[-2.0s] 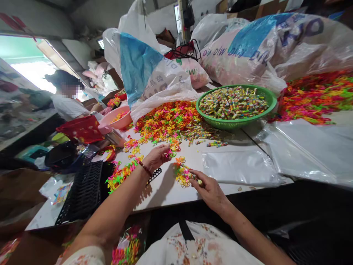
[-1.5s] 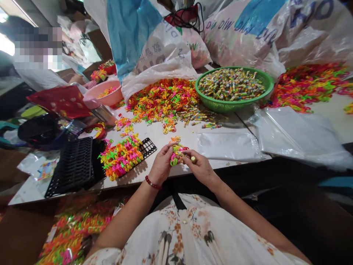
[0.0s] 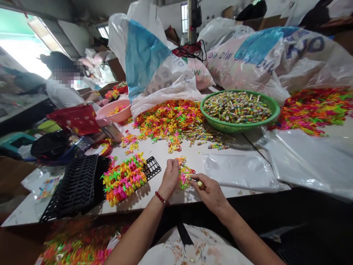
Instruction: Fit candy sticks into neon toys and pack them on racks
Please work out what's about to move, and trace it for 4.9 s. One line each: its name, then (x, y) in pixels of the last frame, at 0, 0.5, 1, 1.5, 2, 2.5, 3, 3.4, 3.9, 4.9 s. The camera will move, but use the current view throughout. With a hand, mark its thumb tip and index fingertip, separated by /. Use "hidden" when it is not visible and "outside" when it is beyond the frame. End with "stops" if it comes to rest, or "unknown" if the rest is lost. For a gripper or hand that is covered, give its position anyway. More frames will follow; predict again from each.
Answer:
wrapped candy stick: (197, 182) (199, 181) (191, 168) (193, 175) (191, 171) (189, 175) (187, 176) (187, 176) (187, 172) hidden
yellow toy bicycle: hidden hidden hidden hidden (182, 168) (183, 171) (179, 175) (180, 175) (181, 171) hidden
left hand: (177, 159)/(178, 165) (175, 148)/(172, 148) (166, 152)/(165, 155) (177, 155)/(174, 153) (183, 167)/(183, 162) (182, 170)/(184, 172) (175, 166)/(177, 172) (178, 167)/(178, 174) (177, 160)/(178, 170) (170, 152)/(167, 150)
right hand: (192, 182)/(188, 178) (195, 183)/(191, 180) (187, 171)/(185, 169) (189, 178)/(187, 177) (189, 172)/(187, 165) (183, 179)/(185, 171) (184, 177)/(182, 174) (184, 178)/(183, 176) (186, 175)/(181, 172) (210, 142)/(208, 142)

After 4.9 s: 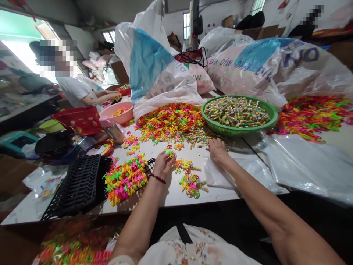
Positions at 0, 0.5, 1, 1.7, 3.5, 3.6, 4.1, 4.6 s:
green and red toy bicycle: (169, 152) (176, 172) (179, 179) (181, 178) hidden hidden hidden hidden
orange plastic toy piece: hidden hidden hidden hidden (158, 142) (146, 128) hidden hidden
left hand: (171, 153)/(168, 152) (176, 164)/(177, 168) (179, 167)/(180, 172) (180, 167)/(180, 174) (155, 151)/(162, 141) (144, 138)/(151, 128) (157, 129)/(157, 129) (170, 145)/(168, 145)
right hand: (210, 145)/(208, 145) (185, 175)/(183, 173) (186, 178)/(184, 174) (186, 181)/(183, 176) (200, 171)/(198, 166) unknown

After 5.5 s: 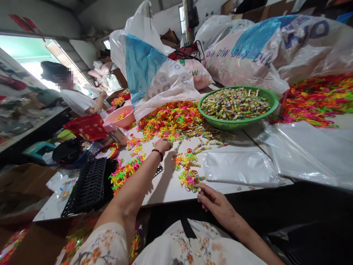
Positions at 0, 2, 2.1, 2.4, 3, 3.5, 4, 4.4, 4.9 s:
orange and yellow toy bicycle: hidden hidden hidden (168, 159) (175, 177) (174, 178) (171, 192) (174, 187) (174, 188)
left hand: (173, 138)/(173, 138) (153, 140)/(150, 136) (153, 141)/(149, 137) (166, 164)/(161, 159) (174, 178)/(166, 171) (174, 183)/(171, 173) (174, 184)/(173, 183) (170, 184)/(172, 183) (171, 186)/(171, 182)
right hand: (199, 194)/(193, 187) (190, 189)/(192, 194) (190, 186)/(190, 190) (181, 170)/(182, 167) (177, 180)/(178, 173) (179, 183)/(176, 170) (180, 196)/(169, 185) (180, 191)/(178, 183) (178, 194)/(180, 194)

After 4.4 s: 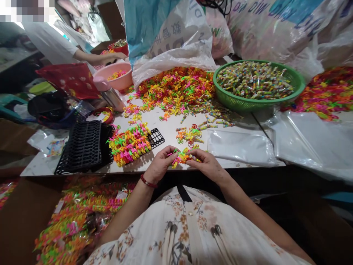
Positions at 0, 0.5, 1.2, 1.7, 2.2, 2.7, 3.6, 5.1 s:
orange and yellow toy bicycle: (181, 158) (182, 159) (185, 166) (188, 164) (192, 170) (194, 170) (184, 160) (183, 154)
left hand: (179, 154)/(179, 154) (180, 156)/(179, 153) (183, 163)/(188, 155) (183, 163)/(192, 156) (184, 165)/(193, 160) (186, 168)/(192, 161) (181, 158)/(181, 156) (177, 150)/(184, 165)
right hand: (187, 162)/(184, 155) (187, 164)/(187, 165) (189, 164)/(187, 158) (193, 159)/(190, 154) (190, 164)/(190, 162) (191, 165)/(189, 162) (193, 171)/(187, 157) (185, 160)/(186, 150)

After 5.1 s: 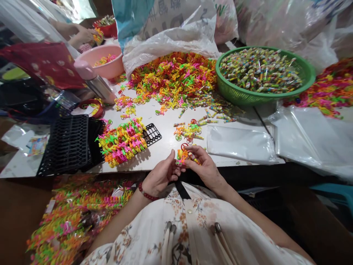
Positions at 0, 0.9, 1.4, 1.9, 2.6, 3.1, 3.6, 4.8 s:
pink toy bicycle with green wheels: hidden (174, 152) (175, 150) (174, 150) (176, 154) (170, 146) (166, 141) (171, 154)
wrapped candy stick: hidden hidden hidden hidden hidden hidden (189, 119) (180, 153)
left hand: (176, 150)/(184, 166) (180, 156)/(179, 153) (179, 157)/(174, 152) (179, 157)/(172, 156) (178, 156)/(172, 157) (174, 154)/(166, 150) (163, 151)/(160, 143) (169, 149)/(167, 156)
right hand: (186, 161)/(186, 150) (186, 161)/(183, 155) (185, 161)/(183, 156) (184, 162)/(184, 153) (184, 161)/(186, 156) (183, 164)/(182, 161) (185, 121)/(185, 113) (178, 157)/(176, 155)

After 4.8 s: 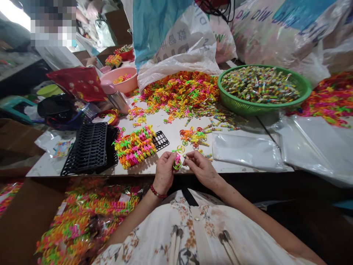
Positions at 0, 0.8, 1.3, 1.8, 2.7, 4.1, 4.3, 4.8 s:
pink toy bicycle with green wheels: (178, 158) (181, 158) (181, 157) (194, 160) hidden hidden hidden hidden
orange and pink toy bicycle: (186, 135) (186, 135) (186, 135) (188, 134) (183, 143) (181, 152) (176, 148) (172, 151)
wrapped candy stick: hidden hidden hidden (208, 129) (192, 141) (194, 158) (187, 157) (180, 152)
left hand: (177, 152)/(175, 159) (179, 154)/(176, 161) (176, 152)/(176, 159) (183, 138)/(186, 131) (183, 137)/(180, 141) (180, 144)/(179, 148) (174, 144)/(172, 147) (169, 144)/(171, 149)
right hand: (185, 160)/(184, 158) (184, 163)/(185, 164) (183, 162)/(180, 164) (213, 128)/(210, 129) (193, 145)/(190, 141) (187, 155)/(183, 154) (181, 155)/(176, 154) (179, 153)/(178, 151)

